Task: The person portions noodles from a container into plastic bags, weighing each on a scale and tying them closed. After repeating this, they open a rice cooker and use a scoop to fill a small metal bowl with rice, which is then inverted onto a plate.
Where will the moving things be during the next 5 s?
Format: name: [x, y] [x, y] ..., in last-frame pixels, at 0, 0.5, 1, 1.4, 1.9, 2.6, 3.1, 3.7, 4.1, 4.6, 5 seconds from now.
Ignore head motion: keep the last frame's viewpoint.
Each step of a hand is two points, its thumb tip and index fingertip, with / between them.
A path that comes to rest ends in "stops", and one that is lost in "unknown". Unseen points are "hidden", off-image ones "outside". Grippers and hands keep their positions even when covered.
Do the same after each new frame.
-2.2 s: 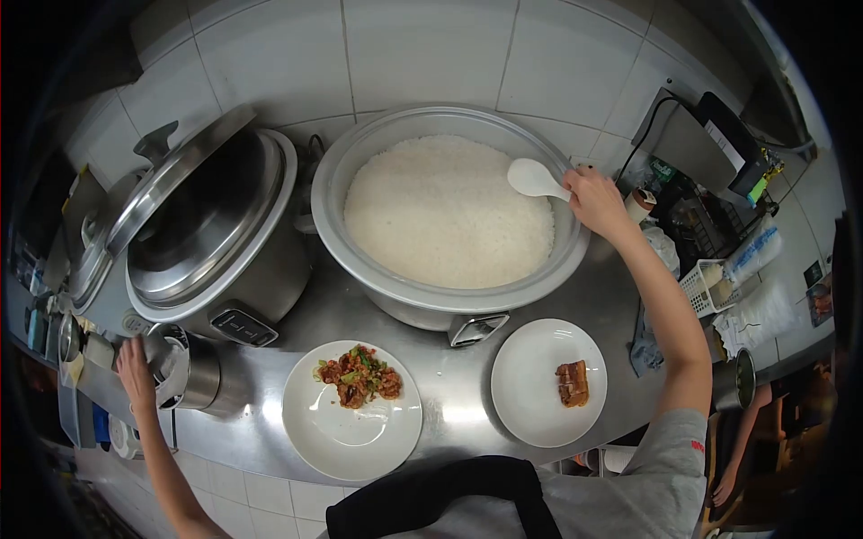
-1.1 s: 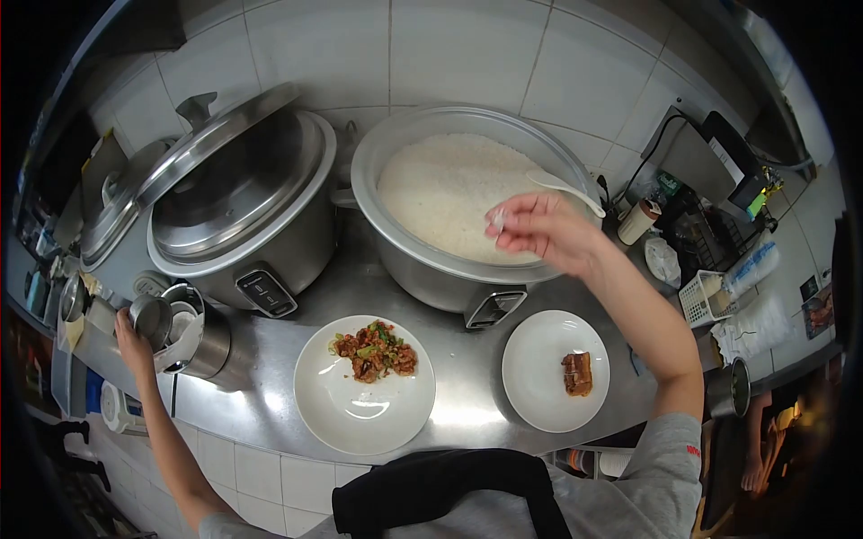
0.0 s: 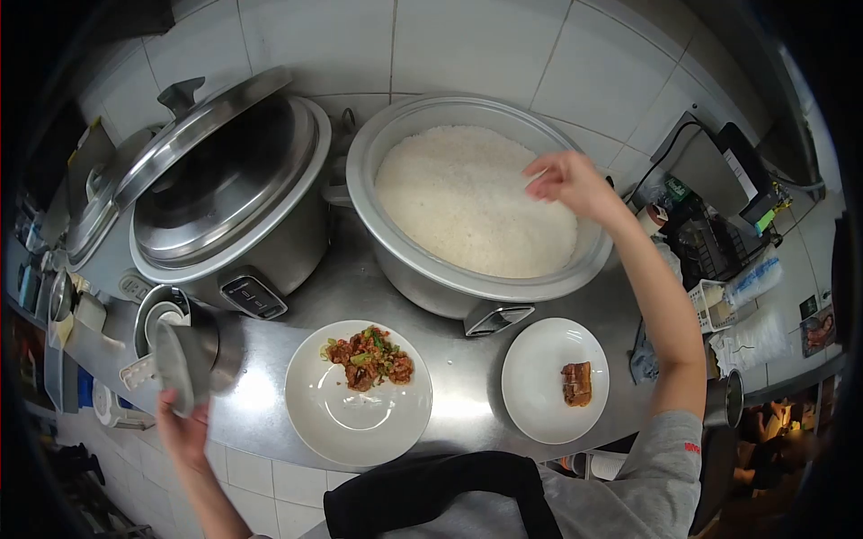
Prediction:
white plastic rice paddle: hidden [566, 177] [530, 221] [564, 206] [527, 257] [487, 140] [524, 230] [523, 228] [532, 227] [486, 168] [512, 206]
small metal bowl: [178, 367] [328, 355] [350, 361] [311, 320] [398, 193] [460, 166] [409, 163] [410, 172] [421, 173] [465, 175] [428, 170]
left hand: [164, 382]/[172, 365] [252, 335]/[339, 291] [277, 353]/[342, 324] [239, 329]/[292, 289] [327, 154]/[386, 150] [419, 111]/[448, 132] [367, 116]/[398, 133] [366, 122]/[401, 135] [391, 123]/[411, 141] [422, 118]/[455, 141] [388, 114]/[418, 131]
right hand: [543, 184]/[533, 176] [582, 181]/[573, 169] [550, 223]/[525, 207] [585, 203]/[563, 184] [547, 249]/[524, 238] [543, 168]/[516, 143] [538, 218]/[525, 218] [540, 226]/[516, 214] [550, 219]/[534, 213] [540, 198]/[516, 170] [535, 203]/[521, 192]

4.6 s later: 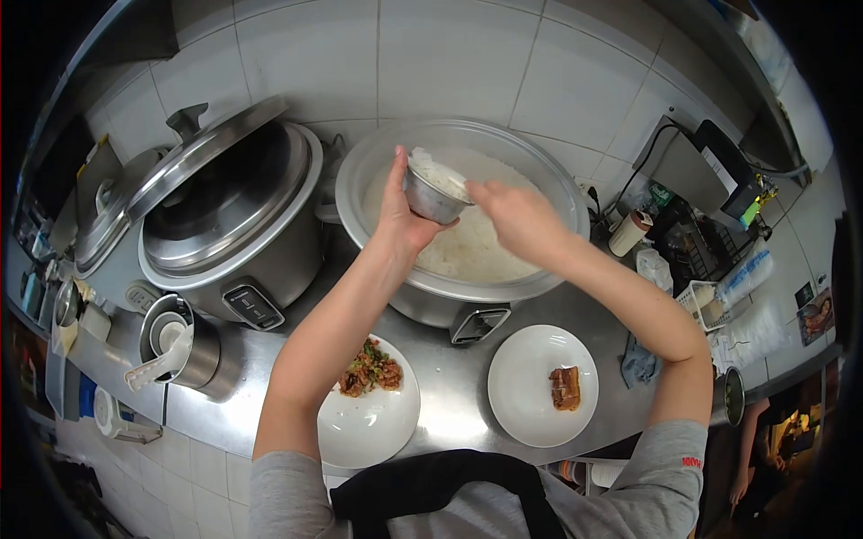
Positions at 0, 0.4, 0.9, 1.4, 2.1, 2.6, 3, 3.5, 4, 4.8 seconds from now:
white plastic rice paddle: [454, 182] [487, 218] [502, 245] [455, 187] [481, 153] [475, 161] [482, 164] [449, 170] [439, 163] [448, 174]
small metal bowl: [437, 190] [403, 187] [392, 190] [433, 192] [435, 185] [441, 191] [434, 172] [427, 177] [425, 165] [414, 157]
left hand: [394, 141]/[429, 160] [365, 139]/[395, 152] [356, 142]/[391, 155] [391, 143]/[429, 163] [399, 139]/[435, 154] [408, 142]/[435, 151] [405, 138]/[421, 136] [396, 137]/[423, 140] [400, 135]/[406, 131] [418, 142]/[387, 124]
right hand: [505, 205]/[482, 182] [508, 213]/[495, 204] [521, 241]/[506, 236] [500, 217]/[479, 193] [505, 206]/[488, 161] [506, 200]/[490, 159] [502, 202]/[500, 161] [476, 191]/[472, 153] [454, 181]/[445, 154] [466, 182]/[454, 164]

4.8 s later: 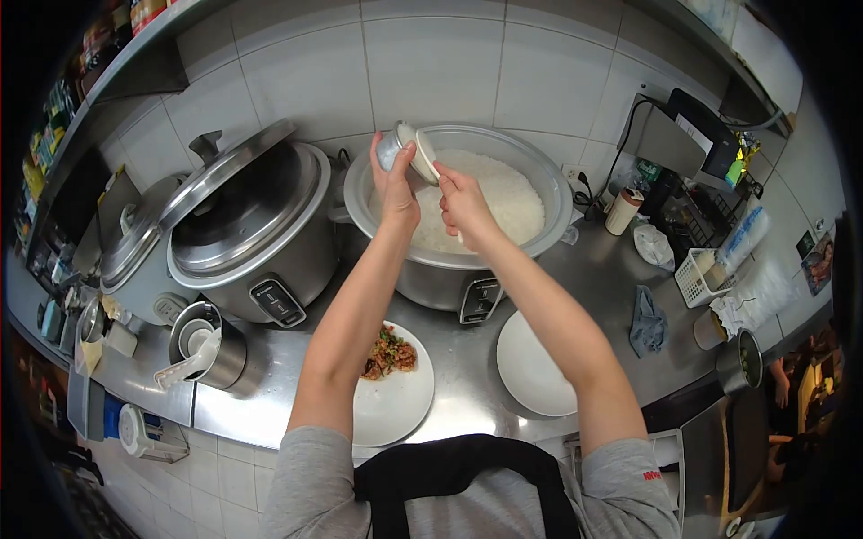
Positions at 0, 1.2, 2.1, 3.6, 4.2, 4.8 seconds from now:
white plastic rice paddle: [433, 164] [313, 266] [403, 347] [375, 386] [419, 406] [472, 342]
small metal bowl: [403, 154] [312, 253] [350, 388] [359, 398] stops
small metal bowl: [197, 337] [197, 337] [197, 337] [196, 343] [188, 342] [166, 325]
left hand: [403, 140]/[379, 131] [254, 247]/[300, 223] [349, 400]/[349, 369] [189, 328]/[190, 320] [178, 326]/[183, 319] [158, 328]/[156, 306]
right hand: [448, 168]/[437, 157] [354, 263]/[328, 247] [412, 367]/[409, 342] [369, 381]/[366, 365] [414, 401]/[411, 386] [485, 367]/[483, 347]

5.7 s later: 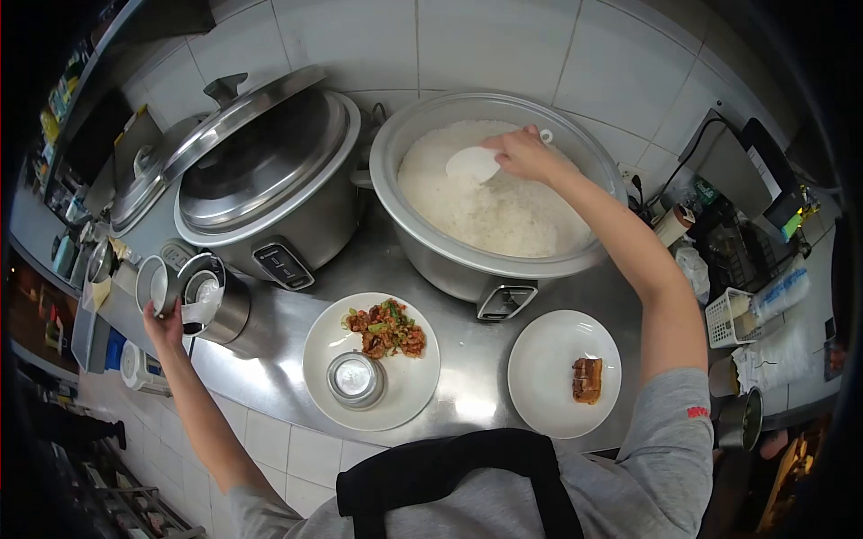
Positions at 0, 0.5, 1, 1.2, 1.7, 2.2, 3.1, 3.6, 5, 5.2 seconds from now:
white plastic rice paddle: [485, 160] [504, 220] [503, 192] [517, 230] [525, 230] [524, 124] [523, 212] [527, 235] [512, 111] [486, 154]
small metal bowl: [156, 286] [301, 258] [389, 160] [392, 157] [421, 155] [469, 162] [438, 146] [431, 154] [465, 155] [466, 163]
left hand: [148, 298]/[153, 292] [264, 254]/[317, 218] [313, 148]/[384, 134] [327, 136]/[385, 131] [381, 119]/[415, 127] [438, 114]/[461, 133] [405, 107]/[428, 124] [397, 112]/[421, 128] [426, 108]/[463, 122] [440, 109]/[470, 128]
right hand: [506, 151]/[485, 143] [532, 194]/[507, 201] [516, 193]/[494, 192] [540, 208]/[518, 210] [538, 221]/[512, 213] [551, 141]/[539, 137] [538, 205]/[511, 200] [539, 234]/[515, 225] [551, 152]/[526, 104] [533, 194]/[507, 153]

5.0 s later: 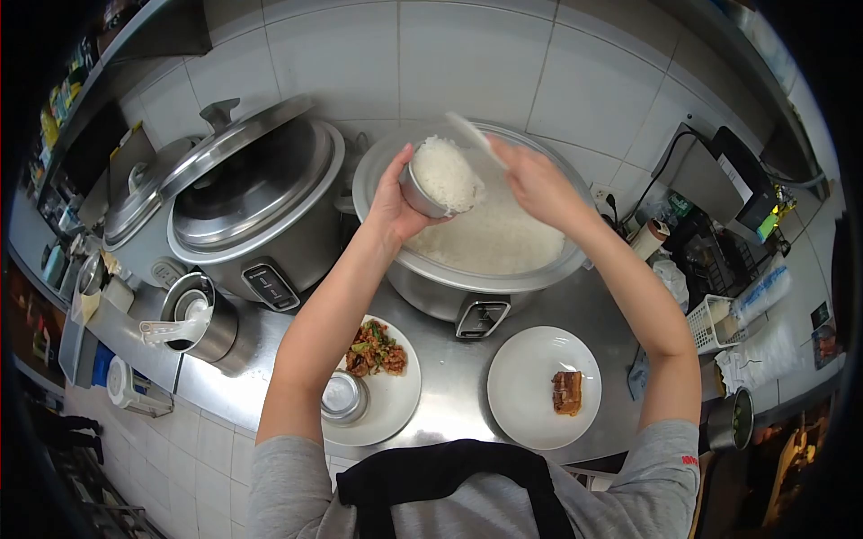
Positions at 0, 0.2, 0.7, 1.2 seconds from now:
white plastic rice paddle: [480, 139] [457, 180] [513, 229] [522, 189]
left hand: [402, 139]/[438, 151] [416, 139]/[444, 156] [387, 138]/[419, 153] [392, 142]/[421, 158]
right hand: [517, 175]/[493, 132] [501, 214]/[477, 178] [536, 225]/[520, 221] [546, 191]/[530, 190]

